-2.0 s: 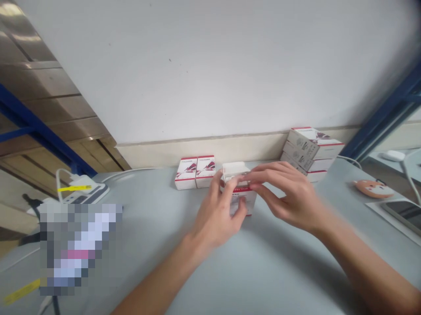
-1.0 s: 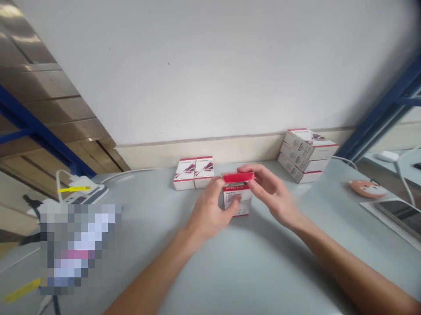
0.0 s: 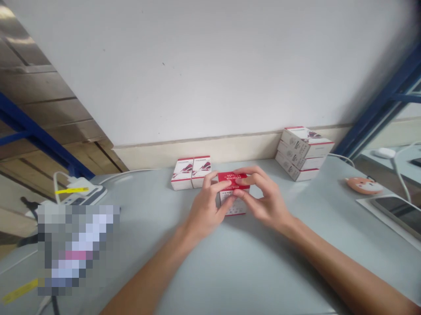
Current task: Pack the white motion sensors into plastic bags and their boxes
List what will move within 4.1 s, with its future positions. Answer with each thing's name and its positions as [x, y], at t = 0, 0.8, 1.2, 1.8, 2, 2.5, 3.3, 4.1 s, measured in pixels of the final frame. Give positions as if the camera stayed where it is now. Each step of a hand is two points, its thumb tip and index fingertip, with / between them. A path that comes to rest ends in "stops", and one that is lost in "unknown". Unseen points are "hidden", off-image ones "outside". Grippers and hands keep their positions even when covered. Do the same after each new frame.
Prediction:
red and white product box: [234, 192] [233, 192] [233, 193] [218, 175] [202, 171] [179, 163] stops
red and white product box: [307, 142] [307, 142] [307, 142] [307, 142] [307, 142] [307, 142] [305, 142] [230, 189]
left hand: [230, 197]/[228, 183] [229, 197]/[231, 179] [229, 197]/[230, 181] [202, 170]/[198, 166] [189, 173]/[186, 163] [164, 168]/[171, 163] [194, 177]/[199, 170] [234, 197]/[222, 173]
right hand: [236, 192]/[238, 189] [235, 192]/[233, 184] [235, 190]/[235, 189] [228, 198]/[233, 170] [216, 190]/[210, 172] [186, 178]/[170, 176] [303, 145]/[317, 135] [245, 196]/[240, 174]

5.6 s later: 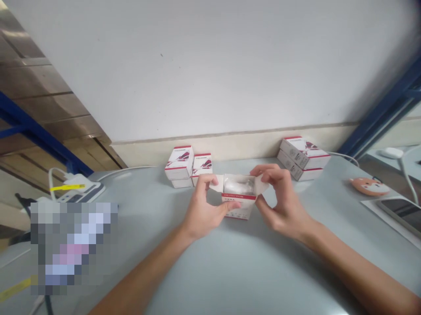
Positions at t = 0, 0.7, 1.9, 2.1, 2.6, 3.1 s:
red and white product box: [239, 198] [237, 199] [228, 187] stops
white motion sensor: [239, 187] hidden hidden [263, 194] [249, 202] [242, 210]
clear plastic bag: [239, 186] hidden hidden [266, 190] [270, 171] [286, 160]
left hand: [236, 203]/[215, 187] [236, 207]/[244, 208] [256, 215]/[252, 208] [262, 213]/[255, 203] [243, 197]/[249, 194] [234, 197]/[253, 199]
right hand: [260, 197]/[259, 184] [243, 190]/[243, 193] unknown

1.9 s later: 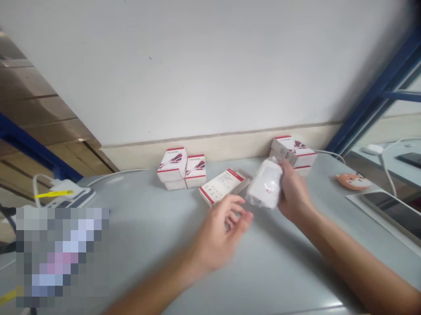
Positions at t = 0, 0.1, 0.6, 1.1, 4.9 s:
white motion sensor: hidden [254, 193] [241, 201] [234, 209] [234, 209]
clear plastic bag: hidden [255, 189] [259, 170] [275, 159] [270, 169]
left hand: [247, 214]/[244, 207] [252, 212]/[246, 202] [235, 197]/[241, 193] [225, 197]/[245, 198] [225, 203]/[242, 198]

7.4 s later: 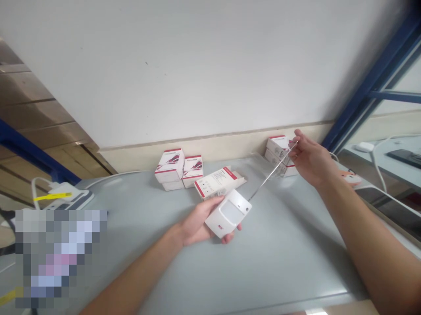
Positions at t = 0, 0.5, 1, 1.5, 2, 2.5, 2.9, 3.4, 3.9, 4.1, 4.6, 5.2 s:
white motion sensor: [228, 215] [228, 214] [227, 214] [223, 208] [222, 203] [218, 199] [212, 193] [219, 199] [222, 201] [222, 200] [217, 195] [228, 196]
clear plastic bag: [264, 166] [264, 166] [264, 166] [264, 166] [264, 166] [263, 166] [246, 164] [239, 170] [241, 170] [240, 169] [224, 159] [244, 169]
left hand: [224, 194]/[241, 213] [223, 193]/[241, 211] [222, 194]/[240, 209] [215, 193]/[235, 201] [213, 198]/[231, 193] [207, 194]/[227, 194] [203, 190]/[219, 186] [209, 192]/[225, 183] [212, 192]/[216, 171] [212, 192]/[221, 175] [207, 189]/[213, 177] [227, 195]/[225, 190]
right hand: [296, 137]/[297, 133] [288, 138]/[293, 135] [287, 140]/[292, 133] [251, 161]/[249, 165] [243, 173]/[240, 169] [262, 170]/[258, 158] [260, 165]/[254, 157] [255, 167]/[246, 161] [258, 165]/[254, 169] [259, 166]/[253, 164] [243, 166]/[242, 179] [239, 199]/[235, 197]

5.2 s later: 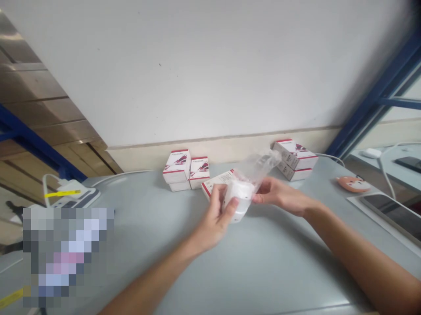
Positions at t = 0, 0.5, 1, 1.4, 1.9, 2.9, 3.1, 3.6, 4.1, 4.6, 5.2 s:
white motion sensor: [238, 198] [244, 200] [250, 201] [249, 202] [254, 213] [227, 187] [218, 183] [217, 180] [229, 179] [230, 183] [232, 184]
clear plastic bag: [255, 171] [257, 177] [262, 190] [253, 199] [256, 212] [227, 190] [222, 184] [219, 181] [230, 180] [230, 183] [232, 185]
left hand: [238, 196]/[234, 192] [239, 202]/[237, 184] [244, 211]/[244, 193] [251, 219]/[244, 189] [257, 230]/[249, 199] [224, 182]/[229, 181] [218, 178]/[223, 175] [219, 177]/[213, 165] [235, 196]/[209, 161] [230, 194]/[216, 175] [215, 175]/[229, 175]
right hand: [250, 200]/[244, 198] [255, 206]/[251, 201] [259, 216]/[250, 201] [256, 224]/[244, 207] [256, 225]/[243, 215] [247, 204]/[243, 204] [248, 187]/[252, 197] [239, 183]/[243, 185] [252, 180]/[255, 179] [251, 176]/[258, 180] [255, 175]/[257, 179]

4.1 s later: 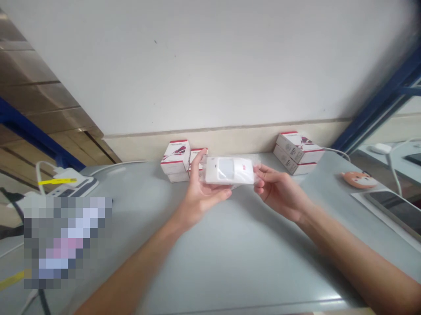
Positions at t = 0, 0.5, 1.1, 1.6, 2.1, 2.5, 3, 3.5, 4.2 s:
white motion sensor: [229, 171] [230, 174] [232, 176] [238, 173] [224, 173] [225, 171] [240, 173] [236, 185] [227, 165]
clear plastic bag: [230, 171] [230, 175] [231, 177] [236, 174] [225, 173] [226, 172] [240, 174] [236, 186] [227, 166]
left hand: [234, 188]/[208, 151] [229, 186]/[215, 167] [214, 165]/[228, 167] [233, 188]/[237, 184] [218, 166]/[214, 185] [218, 169]/[212, 159] [235, 187]/[220, 170] [218, 172]/[212, 198] [203, 166]/[214, 160]
right hand: [252, 172]/[256, 172] [252, 168]/[260, 172] [256, 167]/[258, 172] [251, 174]/[257, 175] [250, 170]/[251, 176] [252, 175]/[252, 176] [267, 168]/[266, 170] [264, 176]/[263, 179] [255, 172]/[257, 175]

